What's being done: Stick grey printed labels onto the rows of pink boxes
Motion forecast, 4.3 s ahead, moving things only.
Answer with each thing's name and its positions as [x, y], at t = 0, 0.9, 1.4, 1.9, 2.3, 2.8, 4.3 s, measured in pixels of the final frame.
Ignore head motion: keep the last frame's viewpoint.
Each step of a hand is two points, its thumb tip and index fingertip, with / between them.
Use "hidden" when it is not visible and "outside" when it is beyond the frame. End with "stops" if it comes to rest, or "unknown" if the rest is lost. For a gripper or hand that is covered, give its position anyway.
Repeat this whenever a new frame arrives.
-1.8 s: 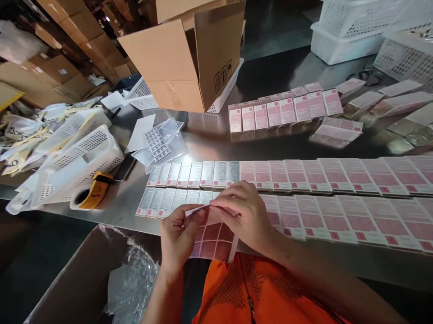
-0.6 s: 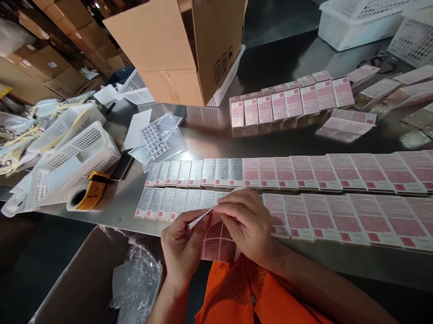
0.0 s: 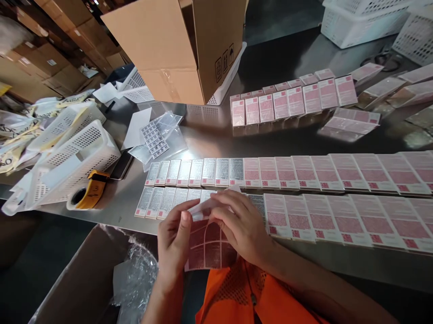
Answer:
sheet of printed labels: [208, 241] [228, 246] [235, 226] [229, 213] [228, 209] [227, 208] [237, 225]
grey printed label: [215, 221] [267, 174] [261, 168] [254, 169] stops
left hand: [187, 210]/[196, 203] [263, 182]/[257, 190] [259, 175]/[254, 190] [249, 174]/[249, 189] [248, 175]/[246, 189] [249, 176]/[247, 189] [255, 174]/[244, 186]
right hand: [218, 213]/[212, 218] [272, 169]/[281, 161] [261, 153]/[267, 157] [253, 154]/[259, 159] [254, 155]/[257, 160] [253, 156]/[258, 161] [264, 165]/[256, 151]

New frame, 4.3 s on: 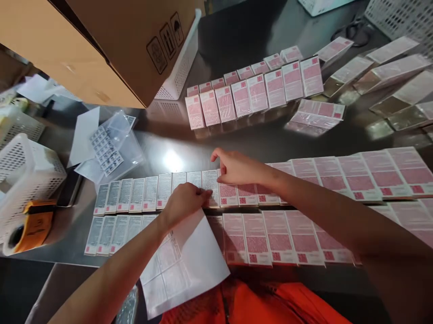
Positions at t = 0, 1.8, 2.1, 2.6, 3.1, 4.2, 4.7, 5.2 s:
sheet of printed labels: [183, 265] outside outside outside outside hidden outside outside
grey printed label: hidden hidden hidden [193, 284] [187, 296] [244, 256] [236, 247] [233, 238]
right hand: [220, 179]/[211, 163] outside/[145, 321] [170, 323]/[170, 321] [213, 269]/[198, 276] [208, 282]/[190, 302] [245, 262]/[257, 237] [237, 244]/[245, 230] [236, 218]/[239, 222]

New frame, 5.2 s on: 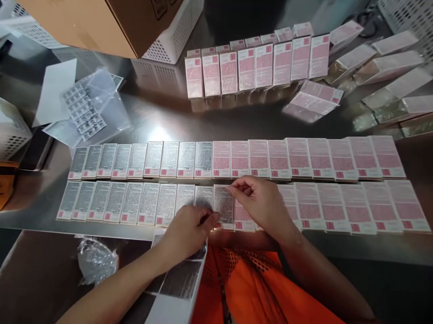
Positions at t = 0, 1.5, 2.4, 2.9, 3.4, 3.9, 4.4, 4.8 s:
sheet of printed labels: [175, 286] [179, 275] [182, 276] [182, 289] [146, 282] [156, 261] [142, 257] [144, 261]
grey printed label: [224, 205] [224, 204] [225, 202] [223, 196] stops
left hand: [217, 213]/[210, 232] [217, 211]/[213, 229] [218, 210]/[206, 227] [220, 209]/[207, 231] [134, 201]/[139, 214] [139, 230]/[137, 211] [134, 238]/[132, 230] [136, 239]/[129, 232]
right hand: [229, 187]/[232, 191] [228, 185]/[231, 189] [239, 183]/[249, 163] [251, 191]/[258, 172] [226, 241]/[221, 214] [180, 238]/[172, 232] [164, 234]/[150, 239] [173, 232]/[161, 237]

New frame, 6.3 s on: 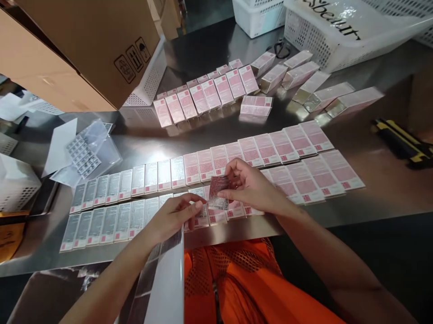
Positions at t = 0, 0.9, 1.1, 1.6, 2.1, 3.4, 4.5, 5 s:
sheet of printed labels: [161, 279] [184, 275] [185, 270] [187, 269] [185, 269] [183, 264] [183, 258] [182, 253]
grey printed label: [219, 193] [214, 201] [214, 200] [214, 200] [214, 200] [215, 198] [214, 197] [214, 195]
left hand: [204, 202]/[204, 208] [208, 206]/[207, 225] [208, 206]/[209, 225] [208, 208]/[211, 223] [208, 207]/[212, 223] [216, 205]/[208, 222] [216, 201]/[207, 220] [216, 198]/[209, 214]
right hand: [220, 193]/[226, 177] [212, 183]/[216, 187] [213, 183]/[217, 187] [214, 184]/[218, 187] [214, 184]/[218, 183] [219, 225]/[209, 173] [217, 218]/[213, 169] [219, 217]/[212, 169]

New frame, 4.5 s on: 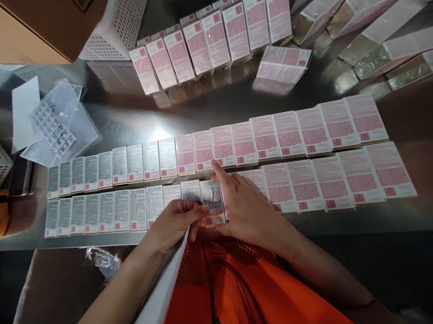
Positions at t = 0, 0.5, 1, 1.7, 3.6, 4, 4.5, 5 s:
sheet of printed labels: [166, 283] [164, 281] [161, 279] [160, 282] hidden [169, 293] [159, 298] [151, 293]
right hand: [213, 220]/[211, 162] [216, 219]/[211, 161] [219, 218]/[209, 165] [224, 207]/[216, 208] [217, 225]/[208, 184] [210, 230]/[207, 185] [216, 230]/[207, 189] [219, 230]/[206, 194]

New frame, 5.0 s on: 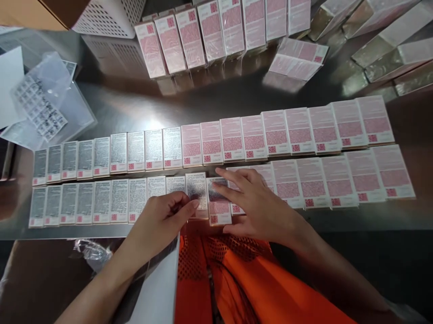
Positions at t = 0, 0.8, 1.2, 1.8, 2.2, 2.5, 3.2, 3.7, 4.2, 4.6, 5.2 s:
sheet of printed labels: [157, 288] [159, 286] [159, 288] [169, 289] [166, 282] [163, 276] [162, 271] [161, 272] [161, 270] [159, 271] [164, 250]
grey printed label: [218, 192] [217, 196] [217, 197] [214, 195] stops
left hand: [199, 200]/[186, 220] [202, 200]/[195, 212] [202, 208]/[189, 218] [209, 211]/[207, 213] [211, 209]/[215, 176] [214, 213]/[216, 179] [210, 213]/[218, 179] [212, 212]/[217, 179] [214, 216]/[217, 179] [211, 219]/[216, 178] [182, 186]/[174, 160]
right hand: [225, 225]/[213, 187] [228, 225]/[223, 207] [230, 215]/[224, 208] [225, 215]/[226, 211] [225, 212]/[223, 215] [223, 211]/[222, 217] [217, 215]/[221, 217] [216, 217]/[217, 221] [222, 219]/[216, 219] [225, 237]/[226, 229] [192, 272]/[202, 238]

